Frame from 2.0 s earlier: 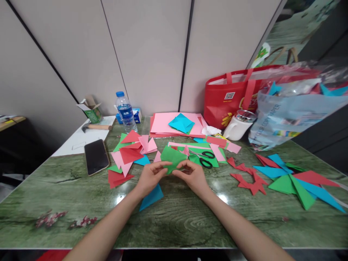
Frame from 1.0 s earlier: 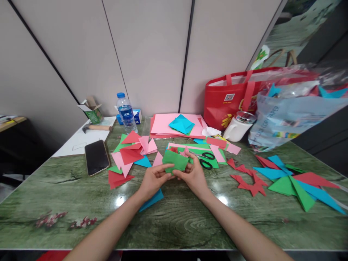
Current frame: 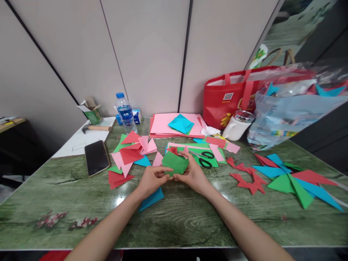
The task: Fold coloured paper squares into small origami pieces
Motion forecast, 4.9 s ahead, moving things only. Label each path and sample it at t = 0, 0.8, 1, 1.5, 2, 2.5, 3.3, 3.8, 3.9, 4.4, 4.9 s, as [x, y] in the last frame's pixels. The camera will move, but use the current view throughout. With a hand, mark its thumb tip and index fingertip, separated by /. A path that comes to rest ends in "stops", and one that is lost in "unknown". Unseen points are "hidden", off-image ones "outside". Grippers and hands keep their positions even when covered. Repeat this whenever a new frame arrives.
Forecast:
left hand: [173, 178]/[174, 172] [167, 171]/[168, 169] [165, 169]/[166, 165] [164, 164]/[165, 161] [166, 166]/[167, 156] [168, 170]/[171, 161] [173, 174]/[171, 163] [173, 172]/[172, 163] [173, 173]/[171, 163] [170, 169]/[171, 162] [172, 173]/[170, 162]
right hand: [175, 176]/[179, 154] [186, 167]/[179, 160] [180, 172]/[172, 168] [173, 175]/[171, 172] [172, 176]/[173, 172] [173, 171]/[180, 168] [172, 170]/[179, 169] [173, 169]/[179, 170] [172, 169]/[179, 169] [173, 169]/[178, 169] [173, 173]/[179, 164]

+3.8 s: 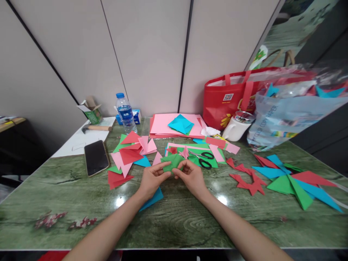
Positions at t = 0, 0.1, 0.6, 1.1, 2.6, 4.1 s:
green origami paper: [173, 162] [173, 162] [173, 162] [173, 163] [168, 167] [170, 163]
left hand: [172, 173]/[171, 163] [173, 173]/[171, 163] [170, 170]/[170, 162] [172, 174]/[170, 163] [166, 167]/[167, 160] [171, 172]/[170, 162]
right hand: [172, 170]/[179, 170] [172, 170]/[179, 170] [173, 169]/[178, 170] [172, 174]/[179, 165] [175, 175]/[170, 169] [173, 171]/[175, 168]

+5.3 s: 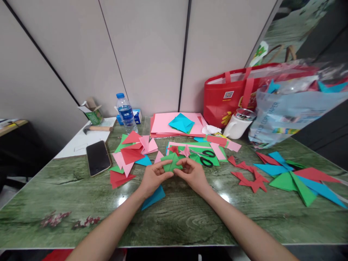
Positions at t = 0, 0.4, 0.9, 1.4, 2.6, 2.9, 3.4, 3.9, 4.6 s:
left hand: [174, 173]/[173, 162] [174, 173]/[173, 160] [171, 170]/[170, 157] [168, 165]/[168, 158] [173, 170]/[174, 166] [171, 170]/[171, 166] [170, 168]/[170, 166] [172, 170]/[171, 169] [173, 170]/[169, 168]
right hand: [174, 170]/[178, 167] [175, 170]/[176, 165] [180, 166]/[177, 165] [180, 166]/[180, 159] [177, 169]/[178, 167] [175, 171]/[176, 170] [175, 169]/[177, 169] [175, 168]/[177, 170] [176, 167]/[185, 162]

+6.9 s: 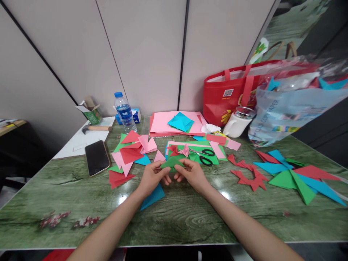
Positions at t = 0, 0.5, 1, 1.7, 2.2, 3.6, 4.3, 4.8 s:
green origami paper: [172, 162] [172, 170] [171, 166] [172, 164] [173, 170] stops
left hand: [172, 168]/[172, 169] [165, 170]/[172, 168] [166, 169]/[168, 168] [168, 169]/[167, 159] [166, 171]/[172, 170] [169, 167]/[169, 162] [171, 169]/[171, 163] [172, 168]/[170, 165]

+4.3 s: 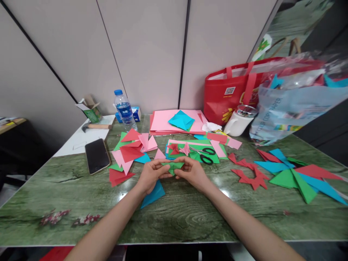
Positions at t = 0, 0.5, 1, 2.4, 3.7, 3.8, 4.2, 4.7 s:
left hand: [172, 168]/[171, 162] [172, 167]/[170, 164] [173, 171]/[169, 168] [177, 174]/[174, 177] [174, 167]/[169, 169] [174, 167]/[170, 170] [177, 170]/[169, 170] [179, 173]/[169, 166]
right hand: [173, 172]/[174, 163] [174, 168]/[177, 162] [176, 165]/[177, 164] [175, 168]/[179, 175] [176, 166]/[177, 166] [177, 165]/[176, 163] [176, 163]/[178, 168] [173, 166]/[176, 172]

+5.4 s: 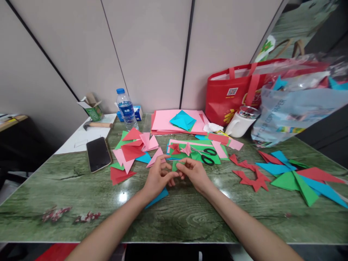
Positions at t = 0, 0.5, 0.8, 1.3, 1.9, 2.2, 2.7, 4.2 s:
green origami paper: [175, 166] [180, 161] [182, 157] stops
blue folded paper triangle: [159, 196] [159, 196] [159, 196] [159, 196] [159, 196] [150, 193] [172, 166] [166, 168]
left hand: [178, 173]/[170, 158] [157, 161]/[157, 151] [158, 162]/[160, 159] [157, 161]/[160, 158] [144, 157]/[146, 156] [152, 156]/[157, 153] [171, 174]/[178, 157] [164, 164]/[168, 163]
right hand: [176, 165]/[179, 165] [181, 158]/[185, 159] [183, 158]/[187, 154] [180, 162]/[180, 159] [173, 182]/[161, 185] [168, 191]/[154, 194] [180, 167]/[177, 166] [179, 175]/[172, 167]

